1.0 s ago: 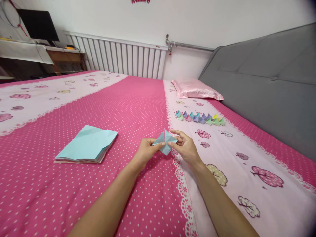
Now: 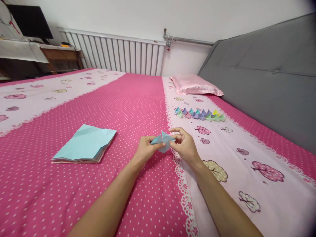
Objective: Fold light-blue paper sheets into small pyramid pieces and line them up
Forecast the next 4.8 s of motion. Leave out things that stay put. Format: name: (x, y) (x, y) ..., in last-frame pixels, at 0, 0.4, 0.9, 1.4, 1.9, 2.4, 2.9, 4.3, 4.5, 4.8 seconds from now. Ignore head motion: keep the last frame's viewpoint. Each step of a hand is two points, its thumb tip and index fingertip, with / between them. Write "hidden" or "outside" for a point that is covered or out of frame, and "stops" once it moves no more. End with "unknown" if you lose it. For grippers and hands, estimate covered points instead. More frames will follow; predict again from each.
folded light-blue paper: (163, 140) (162, 141) (165, 140) (166, 140) (167, 140) (163, 136) (158, 135) (156, 138) (160, 139) (165, 140)
left hand: (166, 144)/(163, 146) (164, 142)/(162, 143) (168, 144)/(167, 144) (164, 144)/(166, 146) (161, 144)/(166, 141) (168, 145)/(166, 143) (165, 140)/(164, 136) (163, 137)/(161, 138) (164, 138)/(164, 139) (162, 138)/(163, 137)
right hand: (169, 142)/(170, 132) (175, 138)/(177, 130) (166, 141)/(167, 142) (164, 142)/(165, 145) (167, 141)/(168, 141) (170, 133)/(170, 135) (169, 136)/(164, 133) (168, 138)/(166, 139) (165, 140)/(165, 135) (169, 140)/(165, 133)

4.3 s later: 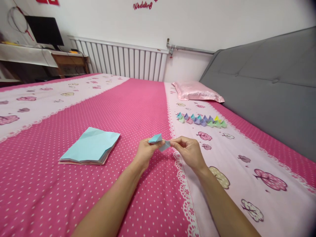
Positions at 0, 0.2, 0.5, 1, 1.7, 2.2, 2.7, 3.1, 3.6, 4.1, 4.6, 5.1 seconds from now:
folded light-blue paper: (159, 142) (164, 143) (169, 144) (172, 149) (173, 143) (175, 143) (174, 146) (174, 145) (176, 147) (177, 150) (177, 144) (165, 139)
left hand: (166, 142)/(164, 142) (167, 143)/(167, 143) (165, 142)/(166, 141) (167, 145)/(167, 144) (169, 144)/(169, 140) (169, 145)/(169, 141) (169, 145)/(169, 141) (168, 144)/(170, 142) (168, 144)/(172, 145) (166, 148)/(169, 147) (155, 138)/(156, 138) (166, 138)/(167, 142)
right hand: (171, 142)/(169, 143) (169, 144)/(168, 139) (172, 144)/(169, 137) (174, 145)/(168, 143) (170, 144)/(173, 134) (172, 144)/(171, 141) (174, 145)/(171, 144) (174, 144)/(172, 144) (173, 145)/(173, 147) (170, 147)/(169, 149) (177, 142)/(175, 143) (168, 143)/(167, 136)

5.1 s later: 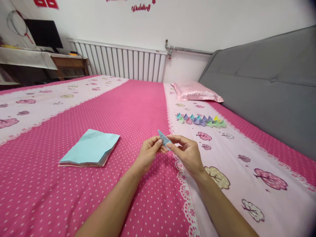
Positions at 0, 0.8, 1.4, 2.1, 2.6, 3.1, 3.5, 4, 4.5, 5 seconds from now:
folded light-blue paper: (165, 140) (169, 147) (170, 145) (168, 148) (164, 152) stops
left hand: (165, 139)/(166, 143) (167, 142)/(171, 139) (169, 147)/(168, 136) (165, 147)/(171, 136) (162, 153)/(164, 138) (163, 153)/(162, 154) (163, 159)/(161, 156) (159, 155)/(160, 159) (160, 153)/(161, 157) (156, 152)/(159, 153)
right hand: (167, 144)/(166, 137) (169, 144)/(166, 137) (173, 145)/(167, 139) (175, 143)/(165, 142) (165, 152)/(163, 145) (166, 156)/(163, 153) (169, 157)/(168, 159) (168, 157)/(166, 156) (169, 154)/(165, 155) (168, 153)/(164, 149)

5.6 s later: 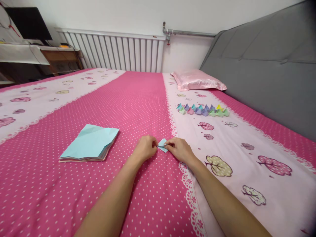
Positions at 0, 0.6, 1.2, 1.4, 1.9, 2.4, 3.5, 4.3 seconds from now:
left hand: (153, 148)/(158, 147) (159, 145)/(158, 144) (161, 146)/(161, 143) (159, 147)/(162, 147) (159, 144)/(159, 149) (157, 147)/(157, 150) (157, 146)/(160, 145) (162, 145)/(161, 145)
right hand: (165, 145)/(164, 148) (166, 145)/(166, 148) (165, 147)/(164, 148) (165, 148)/(164, 148) (165, 146)/(162, 143) (166, 146)/(160, 142) (165, 144)/(165, 141) (166, 145)/(165, 142)

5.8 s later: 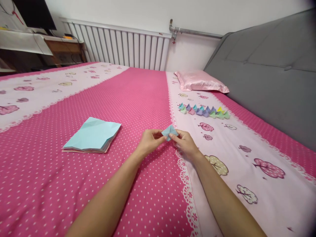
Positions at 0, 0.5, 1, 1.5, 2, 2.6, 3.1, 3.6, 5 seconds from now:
left hand: (166, 139)/(169, 136) (166, 138)/(167, 135) (163, 138)/(168, 138) (169, 137)/(168, 133) (169, 136)/(169, 136) (169, 137)/(169, 138) (169, 137)/(169, 134) (169, 136)/(168, 136) (170, 133)/(172, 134)

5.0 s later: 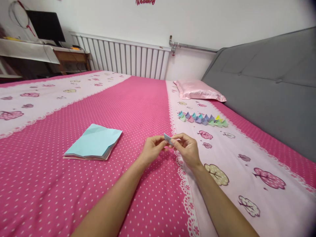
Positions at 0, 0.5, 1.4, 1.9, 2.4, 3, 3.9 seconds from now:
folded light-blue paper: (168, 140) (167, 140) (166, 141) (168, 142) (169, 146) (165, 139) (171, 139)
right hand: (171, 141)/(171, 139) (169, 143)/(167, 136) (169, 145)/(165, 137) (170, 145)/(166, 136) (171, 145)/(164, 138) (170, 145)/(162, 136) (173, 138)/(170, 138)

